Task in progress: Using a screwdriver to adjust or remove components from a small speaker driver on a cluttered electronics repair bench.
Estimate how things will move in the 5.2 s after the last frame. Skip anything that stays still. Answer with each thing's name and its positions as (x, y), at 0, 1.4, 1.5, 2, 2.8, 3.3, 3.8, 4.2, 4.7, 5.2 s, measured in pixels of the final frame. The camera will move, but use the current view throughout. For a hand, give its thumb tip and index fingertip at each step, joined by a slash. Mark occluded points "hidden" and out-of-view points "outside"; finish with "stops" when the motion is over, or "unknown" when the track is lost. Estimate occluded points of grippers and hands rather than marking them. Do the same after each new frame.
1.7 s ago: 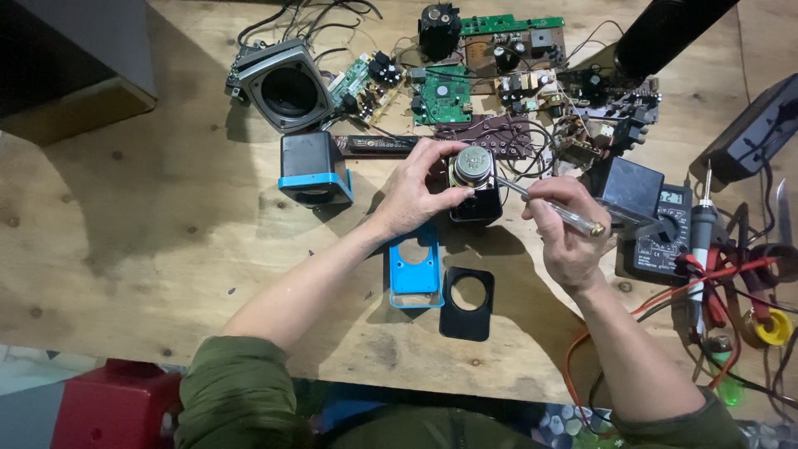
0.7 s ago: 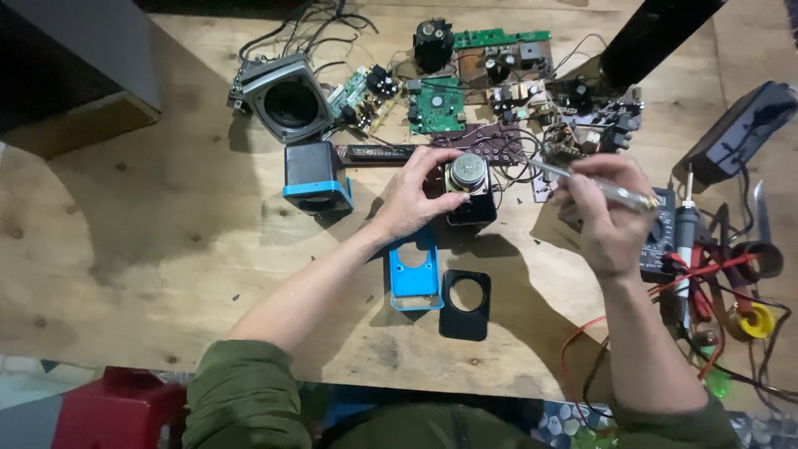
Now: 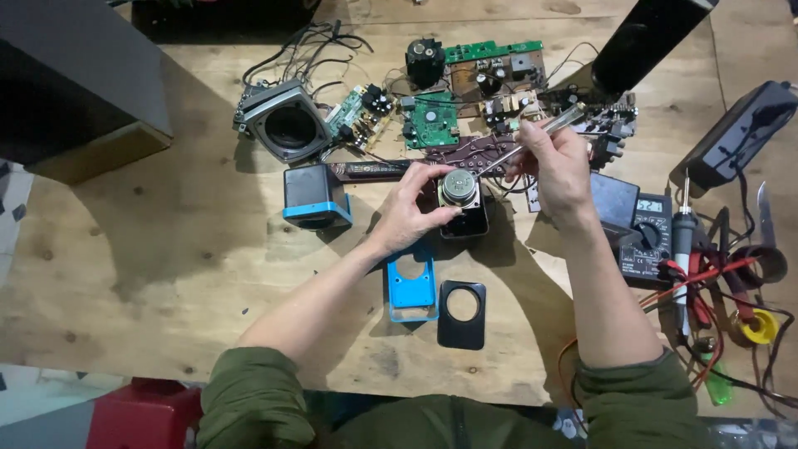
clear-handled tester screwdriver: (534, 138) (533, 143) (532, 144) (527, 143) (556, 135) (485, 193) (425, 242) stops
right hand: (529, 122)/(520, 139) (524, 126)/(518, 138) (527, 126)/(519, 137) (522, 124)/(514, 138) (545, 118)/(539, 123) (445, 241)/(433, 231) (418, 250)/(426, 234) (404, 254)/(422, 230) (396, 260)/(423, 233) (397, 256)/(420, 233)

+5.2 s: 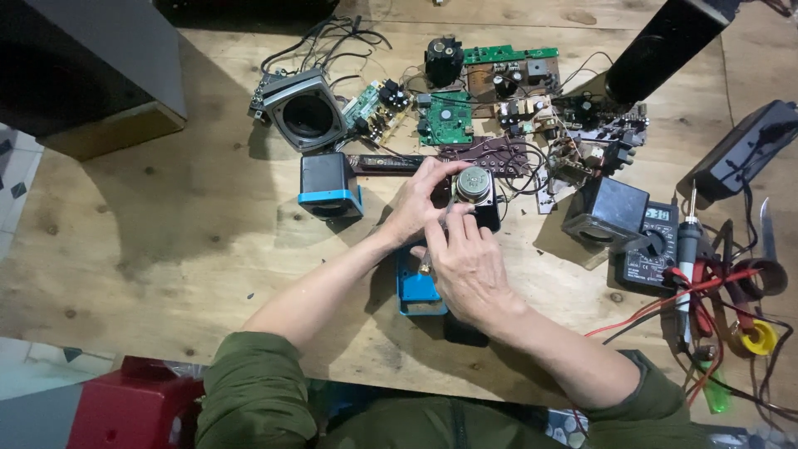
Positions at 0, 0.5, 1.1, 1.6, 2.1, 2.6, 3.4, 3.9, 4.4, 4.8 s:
clear-handled tester screwdriver: (440, 233) (440, 238) (440, 237) (442, 238) (447, 236) (550, 217) (556, 198) (545, 196) (547, 196) (536, 198)
right hand: (412, 247)/(437, 226) (411, 255)/(437, 231) (425, 251)/(437, 228) (422, 256)/(436, 227) (423, 249)/(443, 229) (531, 212)/(526, 204) (555, 186)/(542, 184) (541, 185)/(528, 185) (545, 183)/(532, 183) (538, 186)/(524, 186)

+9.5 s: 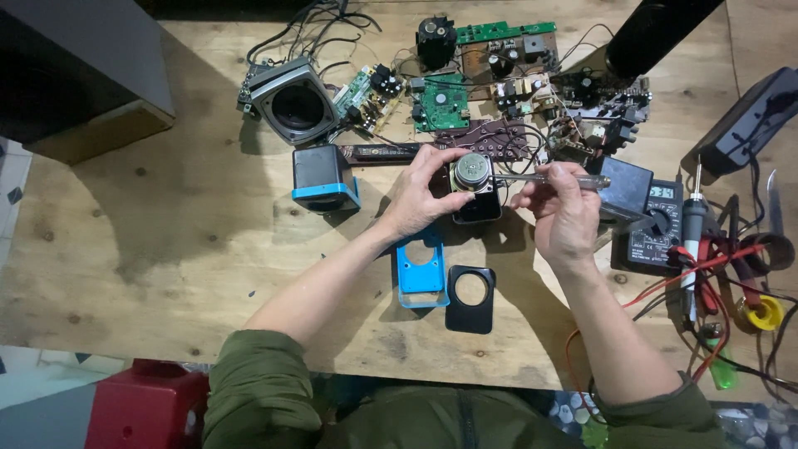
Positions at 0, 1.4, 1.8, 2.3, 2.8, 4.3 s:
clear-handled tester screwdriver: (551, 180) (549, 181) (543, 182) (546, 183) (540, 182) (530, 184)
right hand: (559, 166)/(546, 167) (555, 167)/(541, 170) (547, 167)/(535, 169) (548, 168)/(537, 172) (542, 169)/(529, 171) (544, 169)/(527, 175)

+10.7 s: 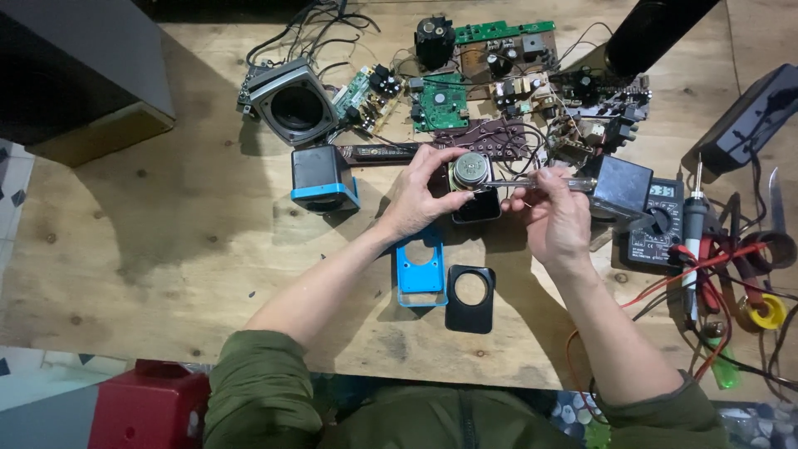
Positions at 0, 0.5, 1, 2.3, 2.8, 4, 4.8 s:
clear-handled tester screwdriver: (540, 183) (540, 183) (542, 182) (542, 183) (558, 187) (553, 193) (553, 186)
left hand: (470, 198)/(462, 151) (469, 199)/(462, 151) (471, 199)/(463, 151) (471, 199)/(461, 150) (455, 183)/(456, 148) (464, 198)/(459, 148) (472, 201)/(465, 148)

